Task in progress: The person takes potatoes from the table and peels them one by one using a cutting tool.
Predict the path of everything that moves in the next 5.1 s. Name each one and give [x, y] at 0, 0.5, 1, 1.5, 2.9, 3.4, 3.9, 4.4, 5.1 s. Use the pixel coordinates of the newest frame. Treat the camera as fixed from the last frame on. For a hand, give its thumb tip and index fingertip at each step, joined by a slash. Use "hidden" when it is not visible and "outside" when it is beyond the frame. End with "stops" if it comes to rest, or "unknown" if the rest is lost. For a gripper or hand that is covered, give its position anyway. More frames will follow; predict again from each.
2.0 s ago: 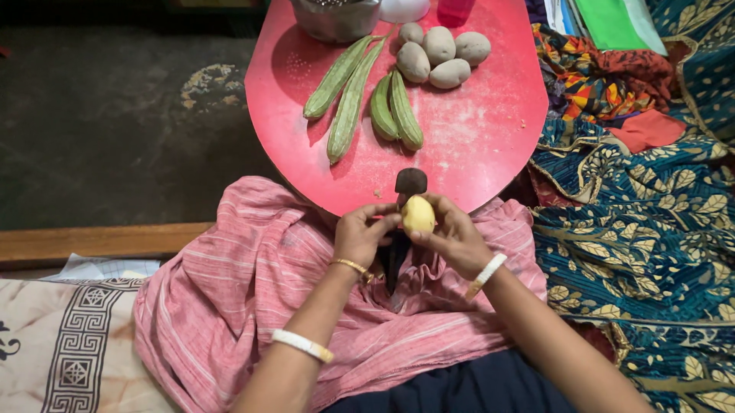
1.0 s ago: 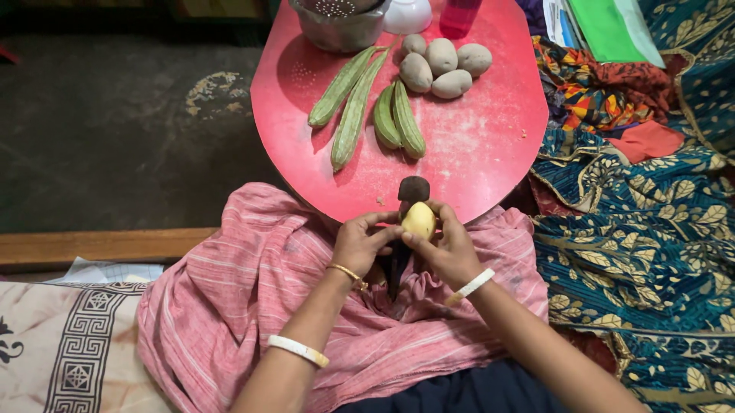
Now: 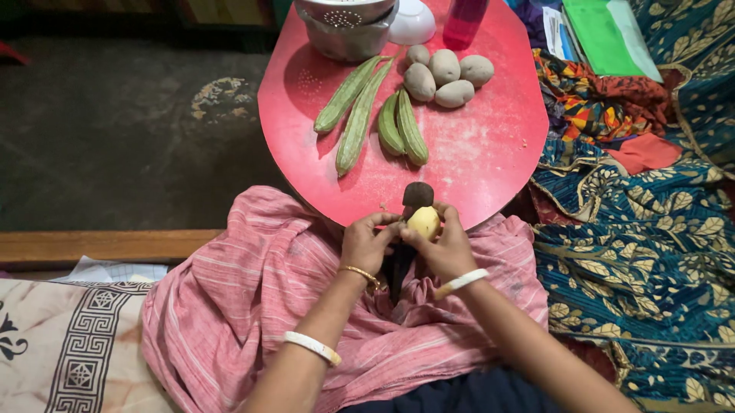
right hand: [408, 229]/[433, 206] [419, 249]/[421, 207] [417, 240]/[413, 213] [412, 235]/[423, 210] [400, 226]/[437, 217] [408, 244]/[427, 212] [408, 231]/[423, 209] [406, 228]/[427, 212] [423, 255]/[420, 208]

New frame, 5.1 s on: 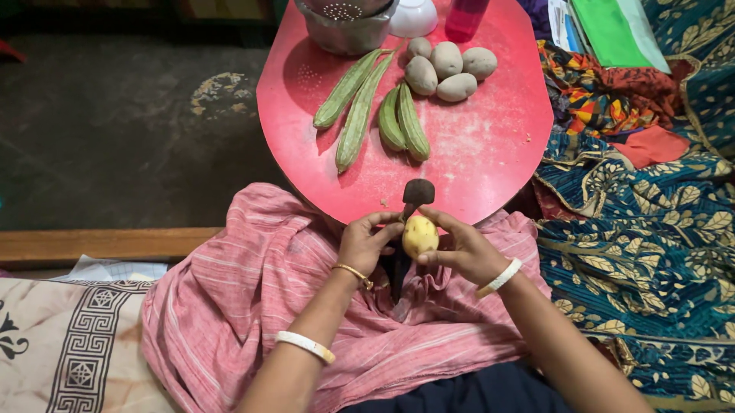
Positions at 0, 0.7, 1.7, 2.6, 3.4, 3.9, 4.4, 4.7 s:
peeled yellow potato: [420, 236] [421, 231] [423, 221] [429, 232] [424, 233] [421, 234] [426, 227] [422, 227]
left hand: [400, 225]/[401, 217] [399, 225]/[400, 216] [399, 225]/[398, 214] [399, 240]/[389, 230] [401, 232]/[398, 220] [400, 233]/[401, 221] [404, 227]/[402, 220] [402, 226]/[402, 217]
right hand: [424, 259]/[421, 211] [420, 251]/[420, 208] [411, 234]/[430, 197] [433, 240]/[428, 210] [427, 258]/[417, 210] [426, 251]/[412, 212] [426, 244]/[412, 216] [423, 246]/[414, 213]

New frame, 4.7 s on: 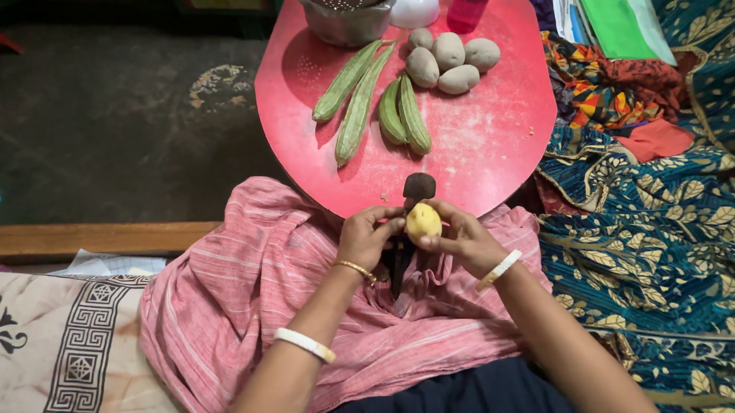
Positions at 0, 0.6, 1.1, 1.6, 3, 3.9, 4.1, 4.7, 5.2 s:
left hand: [402, 221]/[403, 212] [401, 222]/[401, 213] [404, 224]/[403, 213] [401, 218]/[399, 209] [413, 248]/[405, 221] [412, 234]/[403, 213] [408, 235]/[405, 213] [406, 224]/[402, 216] [402, 221]/[399, 213]
right hand: [423, 242]/[415, 208] [418, 232]/[416, 204] [415, 236]/[423, 200] [407, 221]/[438, 196] [427, 252]/[418, 208] [419, 239]/[415, 202] [420, 241]/[420, 202] [412, 230]/[419, 200] [409, 230]/[421, 203]

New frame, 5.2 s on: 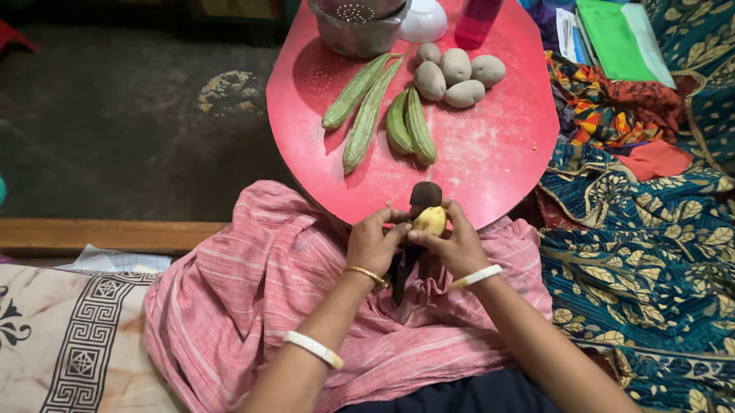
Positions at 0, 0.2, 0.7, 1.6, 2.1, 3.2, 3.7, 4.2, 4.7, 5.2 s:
left hand: [406, 225]/[403, 217] [404, 225]/[406, 214] [403, 218]/[404, 214] [400, 243]/[389, 239] [417, 251]/[409, 224] [414, 237]/[408, 214] [408, 231]/[405, 216] [403, 223]/[404, 213] [401, 221]/[402, 212] [403, 232]/[402, 215]
right hand: [413, 235]/[425, 208] [411, 234]/[429, 206] [404, 224]/[427, 209] [426, 257]/[428, 208] [426, 257]/[422, 208] [422, 244]/[418, 209] [415, 238]/[417, 210] [409, 230]/[428, 202] [404, 223]/[437, 204] [419, 231]/[437, 203]

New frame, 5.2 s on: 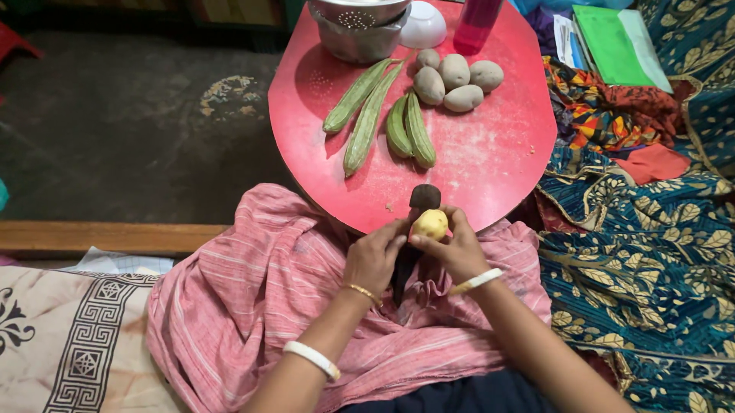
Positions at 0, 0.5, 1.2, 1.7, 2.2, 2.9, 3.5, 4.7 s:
peeled yellow potato: [431, 226] [428, 237] [426, 223] [425, 230] [424, 225] [443, 220] [425, 231] [432, 244]
left hand: [402, 237]/[401, 220] [417, 257]/[403, 221] [413, 237]/[405, 219] [405, 240]/[403, 223] [405, 232]/[401, 223] [398, 238]/[391, 212] [391, 256]/[393, 238] [391, 255]/[390, 233]
right hand: [418, 235]/[436, 209] [425, 263]/[423, 213] [419, 242]/[420, 207] [415, 249]/[424, 212] [413, 244]/[420, 213] [423, 235]/[448, 197] [420, 251]/[423, 209] [430, 270]/[423, 223]

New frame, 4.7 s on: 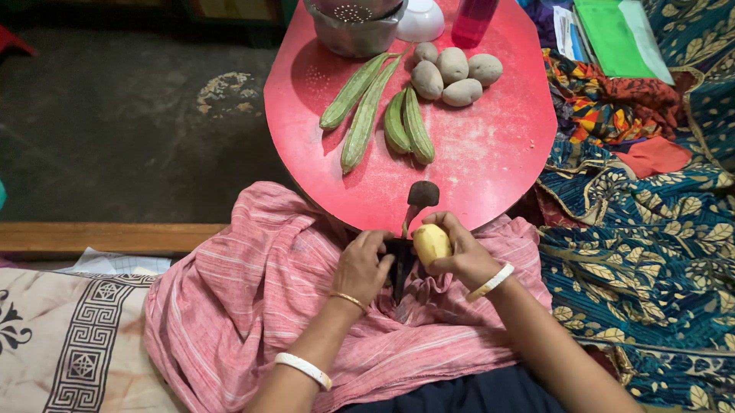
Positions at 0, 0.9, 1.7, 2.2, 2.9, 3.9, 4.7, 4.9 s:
peeled yellow potato: [432, 244] [431, 235] [429, 233] [439, 226] [425, 228] [429, 220] [445, 172] [454, 164]
left hand: [390, 256]/[389, 234] [393, 255]/[395, 226] [422, 263]/[409, 230] [411, 251]/[400, 224] [411, 246]/[404, 228] [411, 232]/[404, 228] [407, 214]/[403, 200] [408, 214]/[402, 197]
right hand: [430, 271]/[422, 224] [428, 262]/[426, 209] [432, 257]/[426, 210] [462, 228]/[429, 212] [421, 246]/[421, 209] [418, 232]/[425, 201] [446, 192]/[441, 147] [464, 176]/[443, 140]

